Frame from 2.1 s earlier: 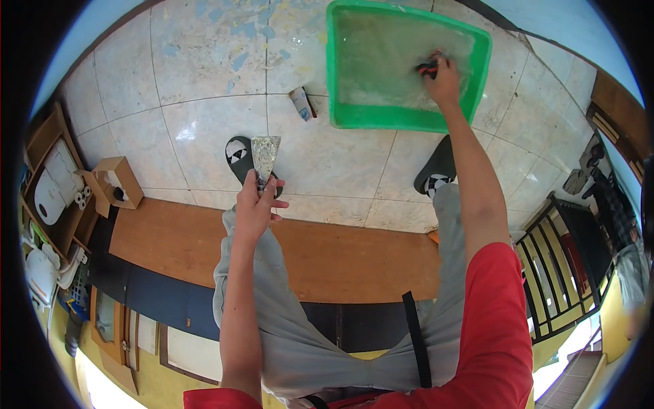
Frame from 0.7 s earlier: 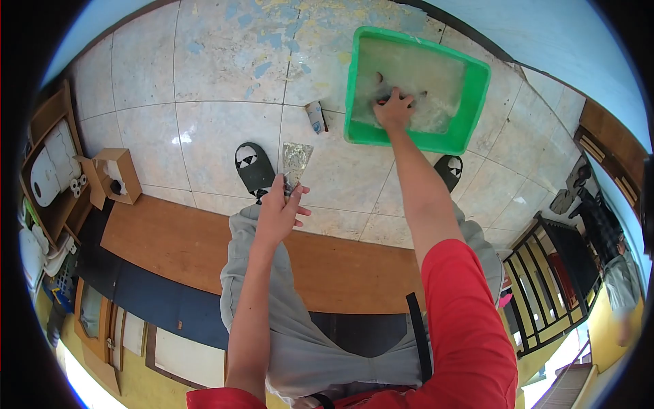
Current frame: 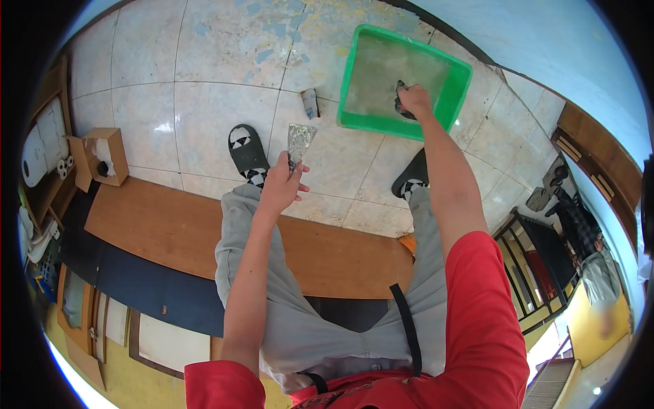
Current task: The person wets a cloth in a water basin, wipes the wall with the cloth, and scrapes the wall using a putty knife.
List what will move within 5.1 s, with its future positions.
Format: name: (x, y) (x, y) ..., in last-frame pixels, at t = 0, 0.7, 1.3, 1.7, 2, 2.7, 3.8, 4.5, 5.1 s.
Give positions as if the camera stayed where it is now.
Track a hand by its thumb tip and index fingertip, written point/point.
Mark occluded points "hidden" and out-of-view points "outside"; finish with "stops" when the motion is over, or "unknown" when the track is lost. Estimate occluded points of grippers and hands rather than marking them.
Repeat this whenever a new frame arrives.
dark cloth with orange patch: (404, 101) (416, 118) (414, 100) (392, 79) (385, 75) (401, 106) (405, 101) (411, 99) hidden
paint-stained metal putty knife: (298, 145) (297, 132) (289, 14) (279, 20) (251, 35) (228, 37) (210, 87) (226, 93) (226, 90)
left hand: (301, 164)/(299, 162) (295, 157)/(290, 154) (271, 34)/(266, 28) (257, 38)/(251, 30) (234, 64)/(222, 59) (198, 74)/(190, 64) (189, 117)/(183, 102) (198, 120)/(192, 105) (200, 114)/(193, 97)
right hand: (397, 89)/(407, 95) (420, 105)/(430, 110) (414, 95)/(422, 90) (383, 91)/(410, 68) (376, 79)/(394, 66) (406, 99)/(415, 100) (412, 88)/(404, 91) (405, 93)/(420, 93) unknown

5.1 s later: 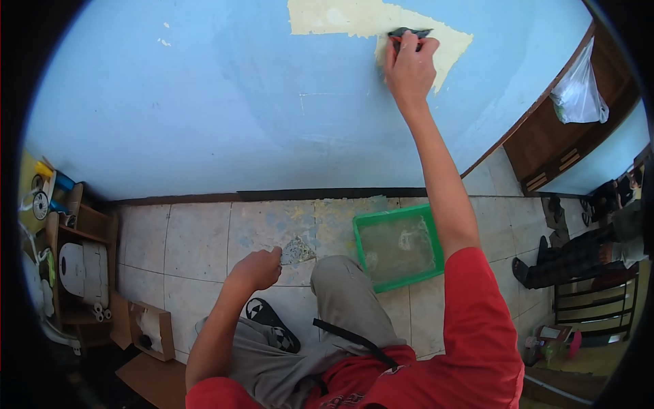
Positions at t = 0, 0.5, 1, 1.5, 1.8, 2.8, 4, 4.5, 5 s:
dark cloth with orange patch: (408, 38) (409, 55) (384, 58) (388, 93) (423, 89) (320, 121) (416, 143) (389, 242) (351, 233)
paint-stained metal putty knife: (294, 253) (285, 252) (284, 253) (275, 253) (279, 254) (282, 245) (278, 255) (299, 249) (275, 251)
left hand: (279, 267)/(272, 258) (269, 268)/(263, 262) (270, 269)/(263, 262) (263, 270)/(255, 263) (265, 272)/(258, 265) (268, 262)/(260, 259) (267, 273)/(259, 269) (284, 267)/(276, 260) (260, 266)/(254, 257)
right hand: (392, 48)/(407, 43) (396, 67)/(405, 63) (379, 75)/(385, 70) (389, 100)/(394, 95) (399, 88)/(412, 91) (322, 125)/(333, 124) (410, 147)/(421, 147) (386, 242)/(395, 237) (340, 230)/(350, 223)

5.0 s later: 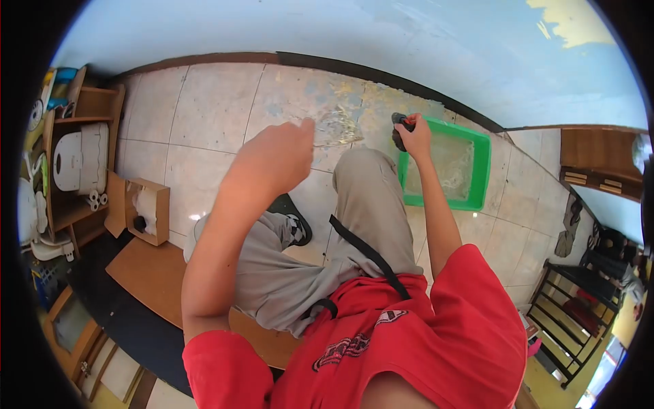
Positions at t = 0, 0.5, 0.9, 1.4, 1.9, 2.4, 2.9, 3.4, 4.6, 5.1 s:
dark cloth with orange patch: (401, 130) (386, 160) (363, 174) stops
paint-stained metal putty knife: (332, 129) (317, 92) (305, 151) (330, 137) (353, 116) (343, 89) (363, 83) (376, 96) (403, 89) (373, 100)
left hand: (306, 145)/(300, 132) (302, 107)/(299, 109) (317, 156)/(335, 163) (339, 193)/(332, 195) (349, 190)/(343, 191) (346, 182)/(340, 182) (340, 175)/(335, 175) (353, 180)/(349, 182) (348, 169)/(344, 169) (343, 180)/(339, 179)
right hand: (398, 124)/(410, 121) (378, 155)/(385, 149) (316, 170)/(319, 180) (332, 131)/(342, 132) (359, 104)/(359, 103) (339, 88)/(350, 90) (363, 82)/(371, 89) (377, 97)/(384, 104) (407, 88)/(410, 95) (380, 95)/(380, 97)

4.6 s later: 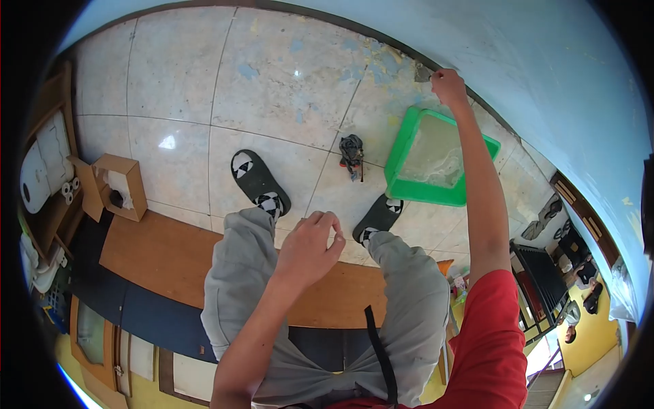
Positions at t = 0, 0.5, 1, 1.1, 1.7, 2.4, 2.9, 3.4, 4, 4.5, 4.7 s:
paint-stained metal putty knife: (425, 75) (382, 80) (362, 274) (384, 296) (507, 396) (510, 400) (528, 377) (608, 244) (615, 211) (615, 206) (616, 206)
left hand: (337, 236)/(333, 231) (331, 243)/(326, 237) (329, 257)/(325, 253) (323, 282)/(320, 276) outside outside (268, 390)/(272, 383) (579, 271)/(578, 250) (607, 208)/(610, 217) (608, 208)/(611, 223) (609, 209)/(610, 223)
right hand: (431, 77)/(431, 84) (393, 77)/(392, 77) (374, 288)/(372, 291) (398, 311)/(394, 311) (502, 405)/(499, 393) (504, 406)/(500, 394) (524, 384)/(522, 377) (603, 257)/(603, 250) (608, 226)/(610, 224) (605, 212)/(613, 208) (606, 216)/(613, 209)

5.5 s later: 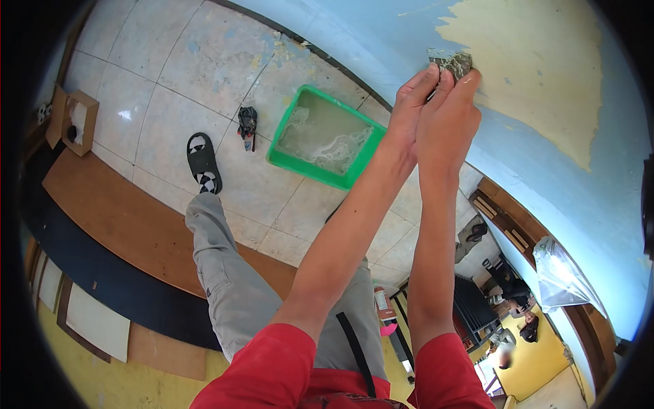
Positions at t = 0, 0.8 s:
paint-stained metal putty knife: (451, 66) (476, 113)
left hand: (432, 60)/(447, 76) (459, 113)/(465, 117)
right hand: (443, 69)/(452, 78) (472, 126)/(474, 133)

